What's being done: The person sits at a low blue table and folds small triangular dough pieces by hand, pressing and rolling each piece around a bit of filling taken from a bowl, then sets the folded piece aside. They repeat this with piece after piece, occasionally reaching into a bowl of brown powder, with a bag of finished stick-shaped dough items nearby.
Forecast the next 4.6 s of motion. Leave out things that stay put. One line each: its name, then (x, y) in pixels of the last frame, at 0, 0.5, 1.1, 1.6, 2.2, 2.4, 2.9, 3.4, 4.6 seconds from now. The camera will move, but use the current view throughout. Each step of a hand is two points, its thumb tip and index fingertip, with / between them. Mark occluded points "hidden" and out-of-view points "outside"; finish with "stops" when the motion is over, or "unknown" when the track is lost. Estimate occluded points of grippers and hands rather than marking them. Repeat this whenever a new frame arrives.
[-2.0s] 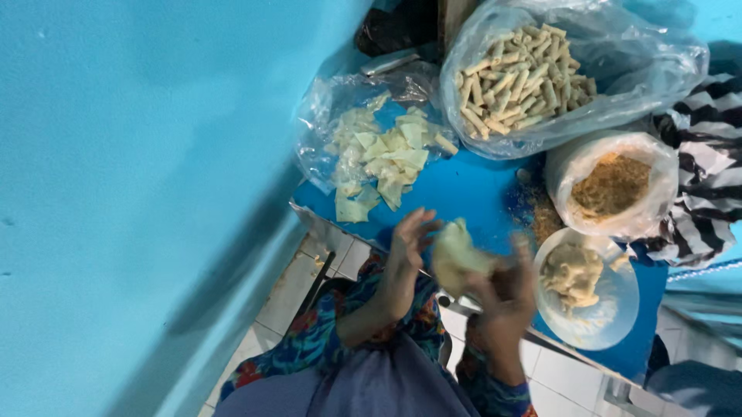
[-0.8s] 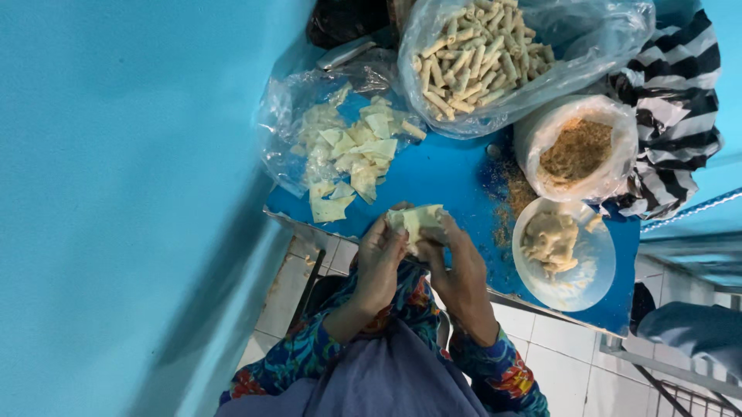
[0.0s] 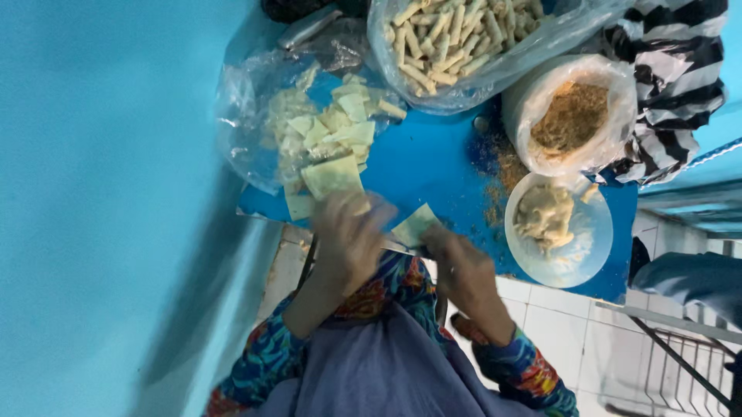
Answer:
left hand: (394, 234)/(380, 203) (414, 253)/(411, 245) (411, 255)/(410, 248) (402, 255)/(410, 247) (401, 257)/(409, 248) (399, 254)/(410, 247) (399, 254)/(409, 247) (400, 256)/(409, 249) (392, 260)/(422, 247)
right hand: (434, 247)/(428, 233) (530, 285)/(549, 243) (514, 281)/(525, 248) (456, 247)/(427, 213) (449, 253)/(427, 227) (493, 227)/(478, 217) (534, 186)/(507, 176) (423, 254)/(412, 216) (548, 130)/(561, 110)

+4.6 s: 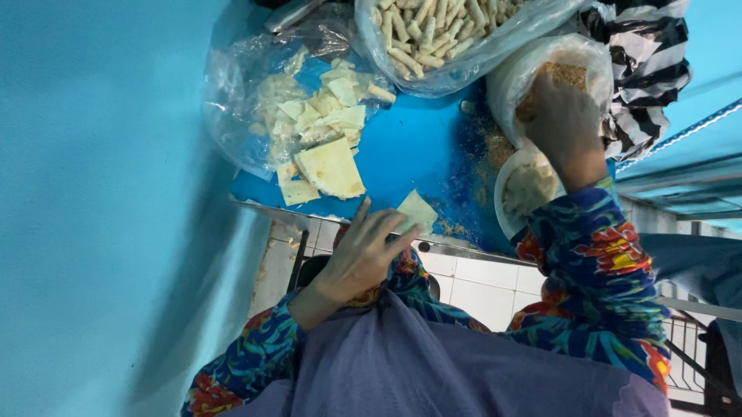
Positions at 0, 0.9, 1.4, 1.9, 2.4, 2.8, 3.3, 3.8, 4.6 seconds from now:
left hand: (388, 240)/(417, 225) (394, 221)/(385, 217) (408, 235)/(403, 219) (402, 224)/(414, 212) (394, 223)/(404, 216) (400, 218)/(399, 215) (395, 230)/(400, 215) (405, 239)/(406, 220) (400, 233)/(403, 222)
right hand: (533, 108)/(544, 88) (429, 232)/(416, 223) (444, 231)/(433, 215) (436, 234)/(438, 215) (432, 233)/(439, 210) (431, 234)/(437, 208) (425, 230)/(440, 206) (429, 229)/(439, 206) (425, 231)/(427, 207)

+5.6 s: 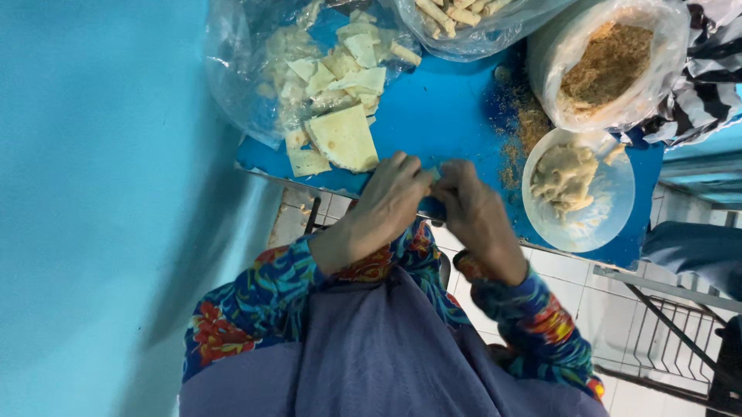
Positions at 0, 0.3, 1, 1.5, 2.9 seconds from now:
left hand: (422, 192)/(427, 183) (423, 182)/(420, 176) (414, 207)/(418, 189) (400, 183)/(391, 140) (337, 170)/(341, 152)
right hand: (441, 189)/(446, 170) (442, 190)/(445, 162) (446, 202)/(445, 179) (441, 188)/(447, 140) (367, 145)/(380, 103)

